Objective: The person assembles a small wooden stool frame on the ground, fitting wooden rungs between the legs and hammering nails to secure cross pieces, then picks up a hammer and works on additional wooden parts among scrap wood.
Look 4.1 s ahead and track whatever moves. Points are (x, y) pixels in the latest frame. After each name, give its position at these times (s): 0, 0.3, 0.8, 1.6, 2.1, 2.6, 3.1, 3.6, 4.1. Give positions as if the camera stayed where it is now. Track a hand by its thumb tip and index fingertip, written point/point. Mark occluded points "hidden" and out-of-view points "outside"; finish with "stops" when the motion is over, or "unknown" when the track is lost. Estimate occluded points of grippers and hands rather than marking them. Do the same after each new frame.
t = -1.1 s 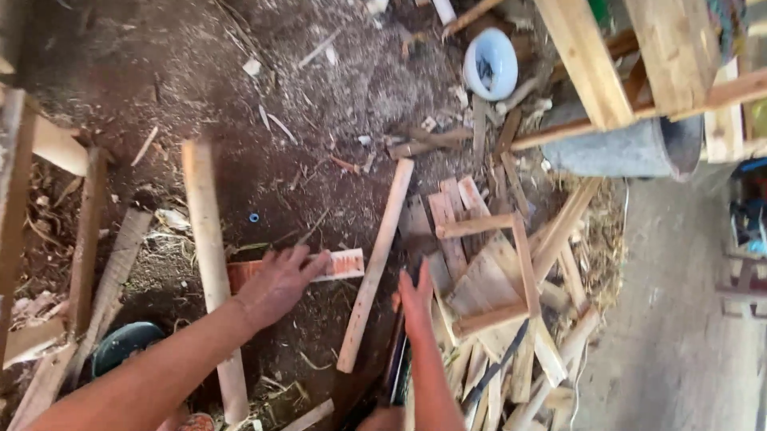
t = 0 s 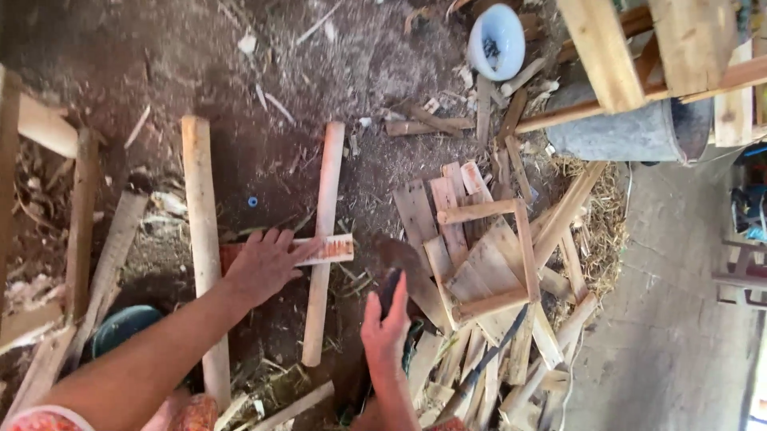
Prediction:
hammer with dark handle: (386, 305) (358, 305) (361, 299) (356, 296) (368, 289) (394, 334) (417, 345) (461, 333) (373, 276)
short plank nailed to a round wooden leg: (236, 257) (233, 260) (234, 266) (233, 257) (230, 256) (234, 248) (322, 260) (274, 299) (261, 299)
left hand: (292, 267)/(316, 235) (313, 268)/(318, 229) (311, 267)/(318, 229) (313, 263)/(320, 226) (307, 261)/(317, 225) (312, 246)/(323, 214) (322, 208)/(347, 192) (324, 239)/(325, 231) (320, 235)/(308, 223)
right hand: (372, 300)/(397, 276) (351, 300)/(371, 278) (350, 292)/(376, 267) (345, 298)/(369, 273) (356, 286)/(380, 264) (404, 294)/(401, 299) (435, 317)/(429, 315) (463, 310)/(458, 283) (361, 207)/(372, 201)

